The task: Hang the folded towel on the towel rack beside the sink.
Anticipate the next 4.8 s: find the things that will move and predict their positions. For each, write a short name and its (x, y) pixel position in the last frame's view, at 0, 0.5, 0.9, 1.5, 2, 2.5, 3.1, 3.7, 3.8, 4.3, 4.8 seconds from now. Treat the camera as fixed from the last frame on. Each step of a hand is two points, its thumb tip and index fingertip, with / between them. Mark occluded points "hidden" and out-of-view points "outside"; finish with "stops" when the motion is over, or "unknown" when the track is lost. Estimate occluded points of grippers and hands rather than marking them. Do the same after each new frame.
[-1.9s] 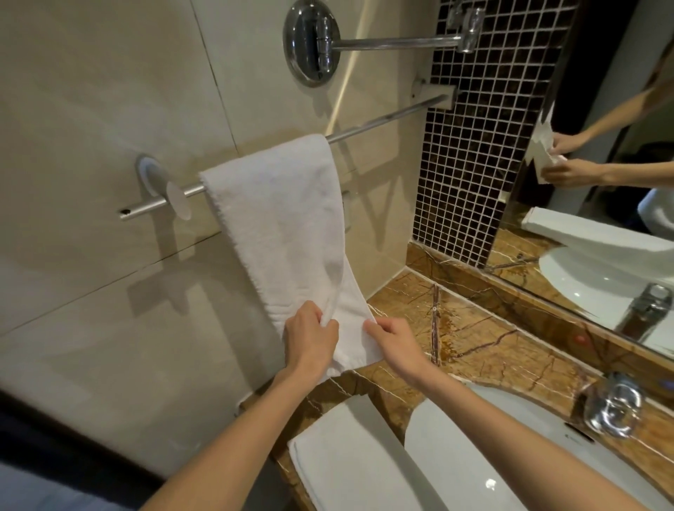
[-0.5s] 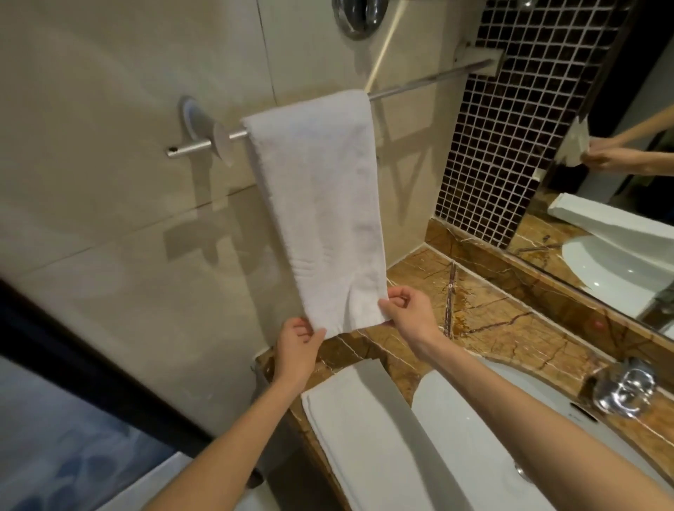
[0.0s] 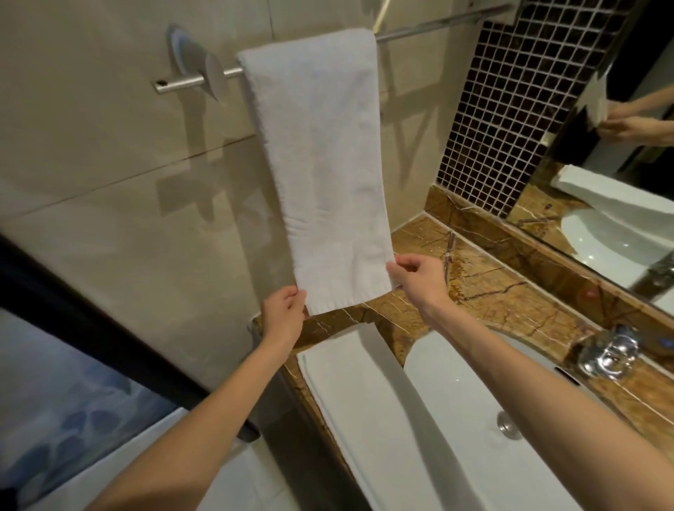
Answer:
white folded hand towel: (326, 174) (326, 172) (332, 179) (333, 189) (331, 184) (329, 186) (319, 172) (321, 171) (318, 168) (321, 170) (325, 170)
left hand: (300, 292)/(309, 294) (322, 302)/(305, 294) (322, 307)/(313, 300) (310, 234)/(305, 231) (309, 190)/(307, 208) (296, 187)/(304, 189) (294, 174)/(286, 194) (286, 152)/(278, 171) (286, 163)/(283, 185) (314, 259)/(303, 240) (322, 265)/(307, 249)
right hand: (389, 265)/(385, 267) (382, 265)/(380, 261) (398, 266)/(395, 259) (387, 264)/(383, 263) (368, 219)/(362, 236) (364, 227)/(356, 237) (363, 152)/(372, 129) (260, 35)/(288, 68) stops

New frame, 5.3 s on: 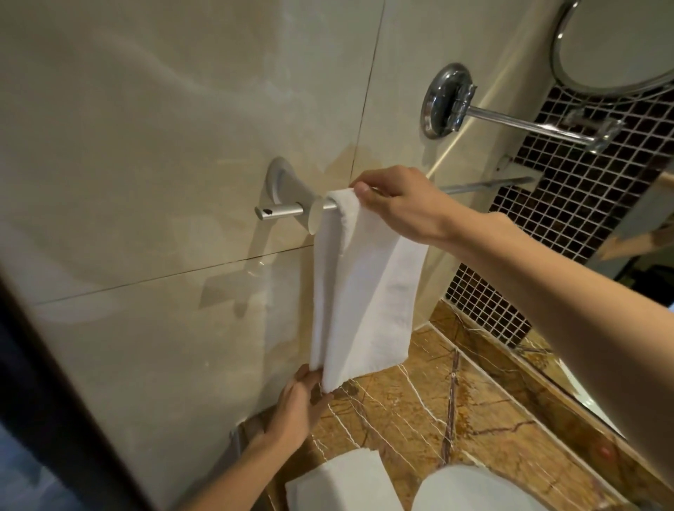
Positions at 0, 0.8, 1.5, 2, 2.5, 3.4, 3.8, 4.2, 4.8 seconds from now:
white folded hand towel: (369, 290) (370, 290) (370, 291) (370, 296) (383, 287) (438, 267) (455, 264) (462, 260) (463, 259)
left hand: (328, 398)/(330, 380) (327, 392)/(333, 386) (324, 388)/(325, 387) (329, 388)/(328, 385) (349, 375)/(344, 378) (410, 341)/(404, 345) (427, 329)/(424, 333) (434, 326)/(431, 332) (438, 325)/(439, 327)
right hand: (355, 181)/(354, 197) (355, 181)/(371, 203) (360, 184)/(353, 188) (370, 189)/(360, 190) (396, 187)/(384, 191) (475, 176)/(457, 187) (494, 175)/(478, 180) (503, 174)/(485, 183) (507, 172)/(489, 186)

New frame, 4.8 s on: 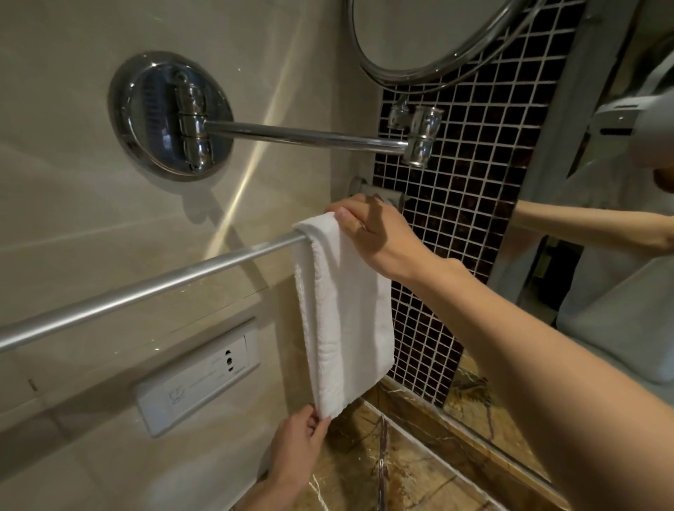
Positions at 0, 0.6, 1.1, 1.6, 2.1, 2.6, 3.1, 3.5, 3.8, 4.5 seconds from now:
white folded hand towel: (345, 316) (348, 308) (349, 311) (354, 331) stops
left hand: (332, 419)/(330, 426) (335, 411)/(330, 424) (327, 415)/(323, 418) (281, 449)/(279, 424) outside outside unknown
right hand: (338, 205)/(332, 224) (342, 204)/(342, 224) (342, 207)/(345, 228) (349, 317)/(342, 275) outside outside outside outside outside unknown

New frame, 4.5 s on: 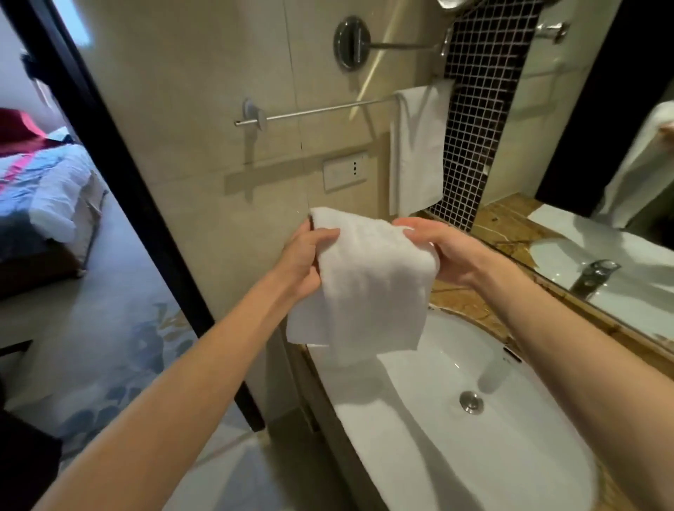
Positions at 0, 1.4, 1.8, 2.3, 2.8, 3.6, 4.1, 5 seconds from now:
white folded hand towel: (371, 282) (344, 73) (329, 131) (308, 151) (314, 160) (316, 169) (312, 166) (323, 171)
left hand: (340, 237)/(341, 219) outside (276, 47)/(291, 43) (271, 90)/(266, 85) (272, 87)/(282, 77) (283, 103)/(286, 103) (330, 101)/(331, 93) (335, 108)/(333, 98)
right hand: (400, 237)/(386, 230) outside (349, 44)/(339, 35) (335, 80)/(333, 78) (350, 90)/(341, 86) (348, 101)/(339, 95) (348, 105)/(351, 91) (349, 125)/(352, 123)

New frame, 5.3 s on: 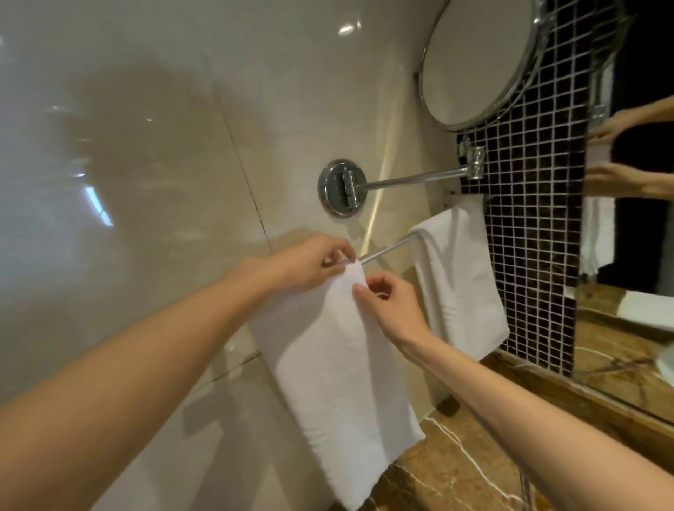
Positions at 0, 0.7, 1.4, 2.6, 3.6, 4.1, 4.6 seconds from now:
white folded hand towel: (337, 374) (341, 366) (346, 389) (344, 361) (343, 359) (348, 362) (350, 365)
left hand: (343, 269)/(351, 264) (360, 254)/(360, 257) (387, 278)/(391, 268) (426, 474)/(438, 484) (414, 503)/(401, 456) outside/(355, 506) outside
right hand: (356, 286)/(360, 288) (363, 275)/(371, 283) (380, 381)/(376, 377) (427, 489)/(425, 473) (427, 469)/(428, 485) (439, 469)/(436, 474) (439, 470)/(435, 471)

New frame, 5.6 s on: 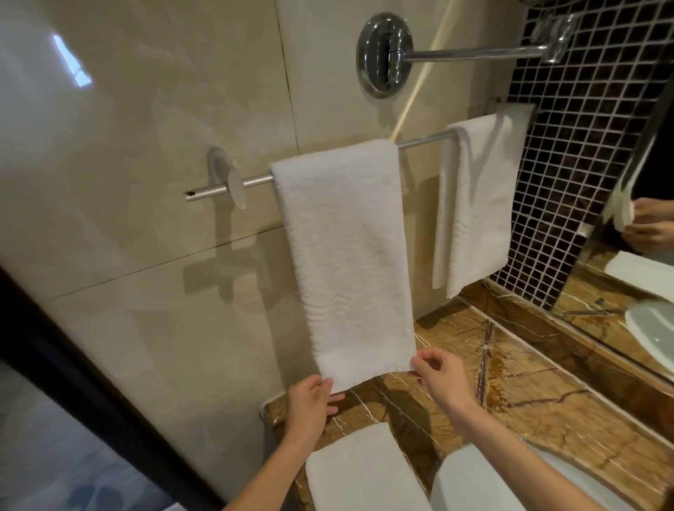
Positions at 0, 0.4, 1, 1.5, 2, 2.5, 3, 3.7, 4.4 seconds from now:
white folded hand towel: (350, 263) (342, 254) (346, 259) (347, 254) (346, 257) (346, 254) (345, 253) (344, 250) (380, 231)
left hand: (327, 380)/(333, 385) (328, 361)/(330, 362) (329, 348)/(327, 351) (338, 342)/(337, 347) (333, 346)/(328, 358) (338, 362)/(332, 361) (335, 358)/(322, 357) (334, 353)/(331, 355) (363, 329)/(359, 333)
right hand: (414, 359)/(408, 356) (384, 237)/(379, 210) (298, 156)/(311, 166) (307, 155)/(318, 167) (300, 148)/(313, 165) (313, 143)/(321, 153) (309, 151)/(308, 157) (313, 150)/(311, 156) (364, 143)/(363, 147)

